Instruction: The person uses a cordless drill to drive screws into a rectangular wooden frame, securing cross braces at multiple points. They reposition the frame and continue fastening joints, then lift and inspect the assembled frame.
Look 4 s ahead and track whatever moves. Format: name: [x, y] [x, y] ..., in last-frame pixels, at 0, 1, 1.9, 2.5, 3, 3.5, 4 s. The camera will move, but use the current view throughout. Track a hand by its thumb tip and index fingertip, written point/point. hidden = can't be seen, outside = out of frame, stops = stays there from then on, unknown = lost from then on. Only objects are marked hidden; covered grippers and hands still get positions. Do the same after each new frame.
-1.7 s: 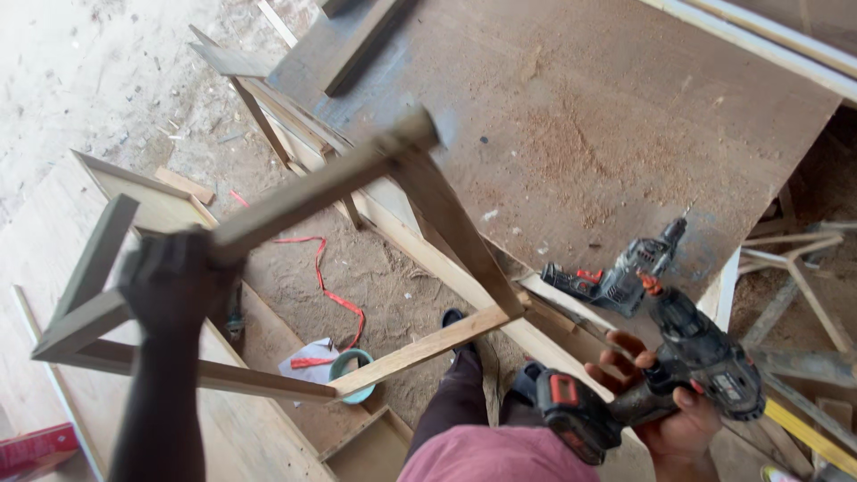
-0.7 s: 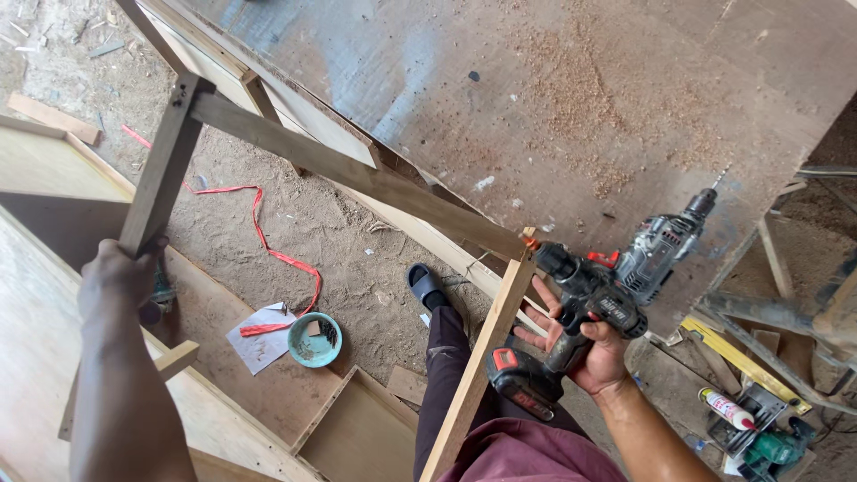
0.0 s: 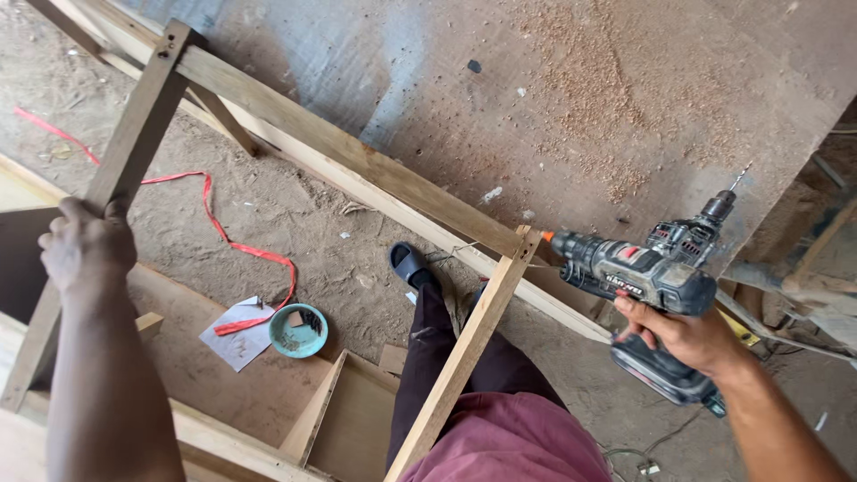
rectangular wooden frame: [466, 351] [456, 360] [447, 361] [442, 369] stops
cordless drill with orange tip: [648, 288] [643, 313] [639, 284] [650, 282] [656, 269] [653, 274] [646, 269]
left hand: [124, 195]/[76, 207] [132, 177]/[95, 181] [135, 184]/[90, 178] [140, 177]/[94, 172] [143, 176]/[89, 168] [144, 175]/[95, 169] [145, 173]/[101, 168]
right hand: [624, 306]/[621, 304] [612, 330]/[612, 324] [606, 300]/[618, 297] [620, 297]/[636, 312] [628, 284]/[649, 311] [621, 292]/[644, 313] [610, 291]/[632, 299]

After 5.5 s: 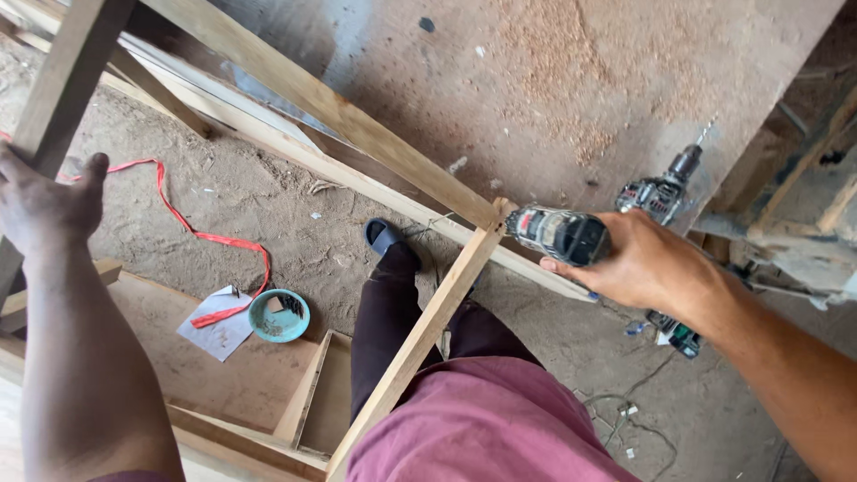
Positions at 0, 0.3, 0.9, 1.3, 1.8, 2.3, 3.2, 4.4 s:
rectangular wooden frame: [423, 335] [430, 336] [426, 330] [428, 319] [442, 292] [446, 284] [441, 297] [429, 312]
cordless drill with orange tip: [562, 237] [558, 236] [560, 234] [592, 195] [613, 194] [628, 192] [600, 208] [597, 202]
right hand: [547, 267]/[567, 249] [545, 267]/[560, 245] [564, 270]/[569, 238] [587, 238]/[585, 215] [611, 229]/[609, 206] [621, 227]/[620, 208] [600, 240]/[602, 213] [589, 237]/[593, 214]

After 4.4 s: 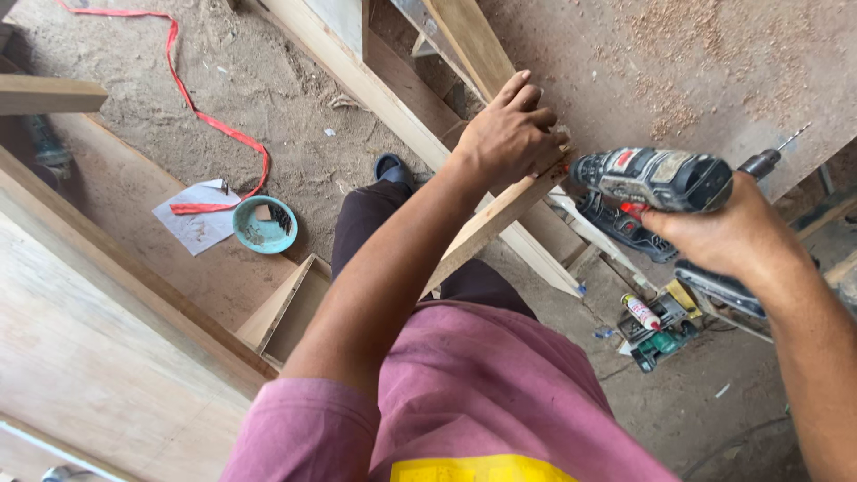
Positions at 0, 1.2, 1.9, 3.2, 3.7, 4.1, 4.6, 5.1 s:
rectangular wooden frame: [458, 252] [452, 253] [454, 249] [454, 248] [470, 241] [484, 230] [494, 225] [490, 225]
cordless drill with orange tip: [667, 187] [641, 202] [647, 197] [652, 228] [654, 213] [651, 205] [663, 195] [657, 199]
left hand: [540, 159]/[569, 138] [523, 171]/[556, 144] [526, 153]/[559, 143] [518, 161]/[550, 147] [525, 161]/[554, 147] [534, 150]/[559, 137] [540, 147]/[558, 137] [532, 162]/[559, 135]
right hand: [647, 221]/[655, 200] [633, 232]/[640, 220] [637, 231]/[644, 218] [627, 252]/[628, 243] [631, 244]/[636, 232] [639, 236]/[642, 215] [646, 230]/[649, 204] [641, 233]/[647, 205]

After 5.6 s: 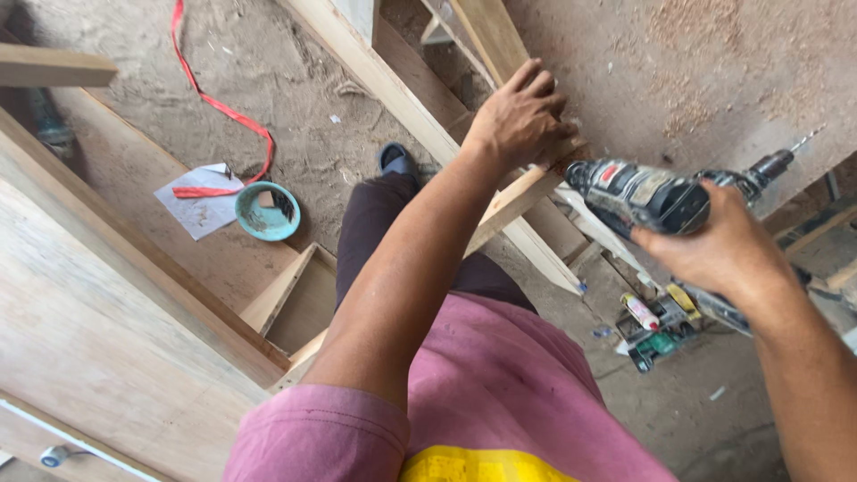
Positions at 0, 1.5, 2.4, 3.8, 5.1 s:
rectangular wooden frame: [485, 225] [438, 266] [433, 264] [466, 207] [612, 115]
cordless drill with orange tip: [653, 204] [627, 207] [631, 193] [643, 123] [605, 331]
left hand: [544, 153]/[574, 133] [519, 181]/[546, 149] [514, 169]/[550, 145] [258, 247]/[264, 248] [449, 234]/[430, 220]
right hand: [643, 236]/[657, 222] [617, 225]/[603, 188] [622, 203]/[611, 174] [683, 107]/[673, 90] [574, 348]/[575, 349]

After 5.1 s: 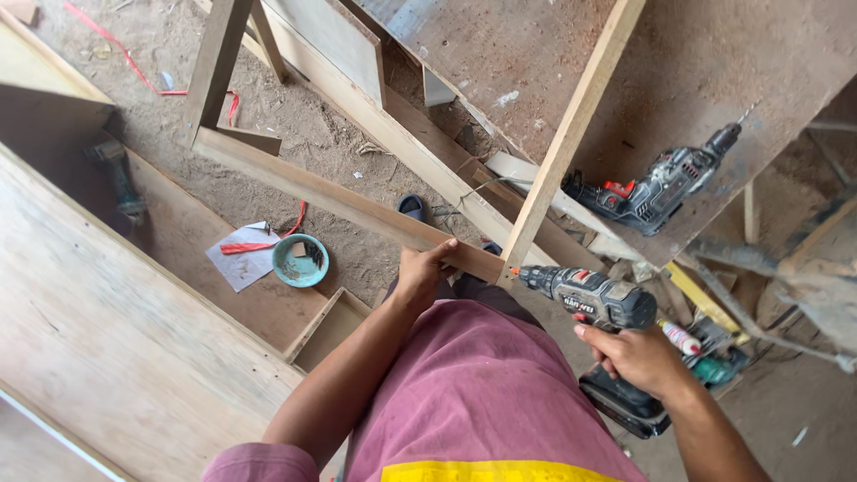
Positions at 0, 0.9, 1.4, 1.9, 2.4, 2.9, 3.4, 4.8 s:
cordless drill with orange tip: [605, 311] [600, 337] [597, 331] [604, 325] [601, 327] [590, 309] [596, 297] [588, 298]
left hand: [450, 241]/[434, 233] [448, 251]/[447, 251] [455, 251]/[450, 249] [458, 250]/[455, 245] [456, 249]/[451, 245] [460, 250]/[450, 241] [467, 246]/[452, 235] [470, 242]/[449, 232]
right hand: [577, 331]/[580, 334] [569, 351]/[566, 344] [567, 345]/[563, 342] [578, 343]/[575, 347] [571, 345]/[568, 340] [574, 331]/[576, 325] [582, 323]/[582, 317] [577, 321]/[587, 294]

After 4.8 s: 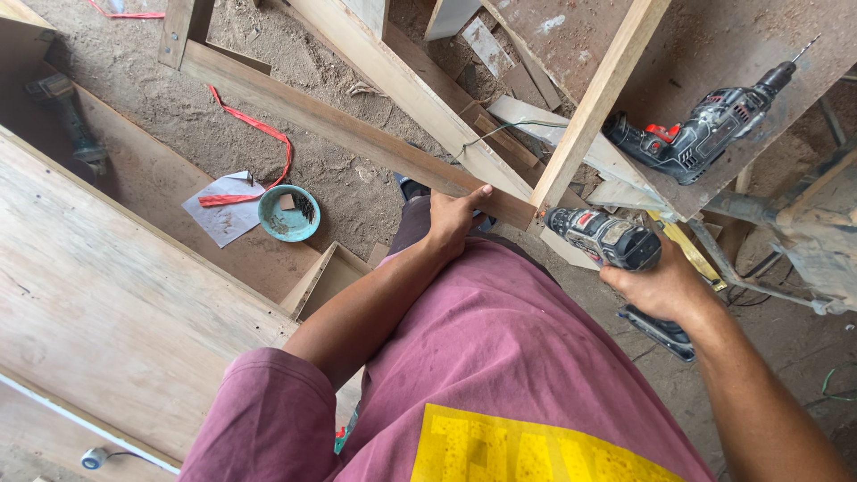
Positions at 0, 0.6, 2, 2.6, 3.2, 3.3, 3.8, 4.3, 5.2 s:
cordless drill with orange tip: [616, 246] [611, 243] [613, 247] [615, 248] [610, 249] [611, 249] [612, 247] [607, 247] [579, 256]
right hand: [604, 270]/[613, 242] [601, 265]/[610, 241] [597, 269]/[597, 253] [594, 268]/[594, 256] [594, 271]/[600, 252] [594, 270]/[598, 252] [589, 268]/[592, 253] [590, 267]/[598, 257] [585, 281]/[592, 264]

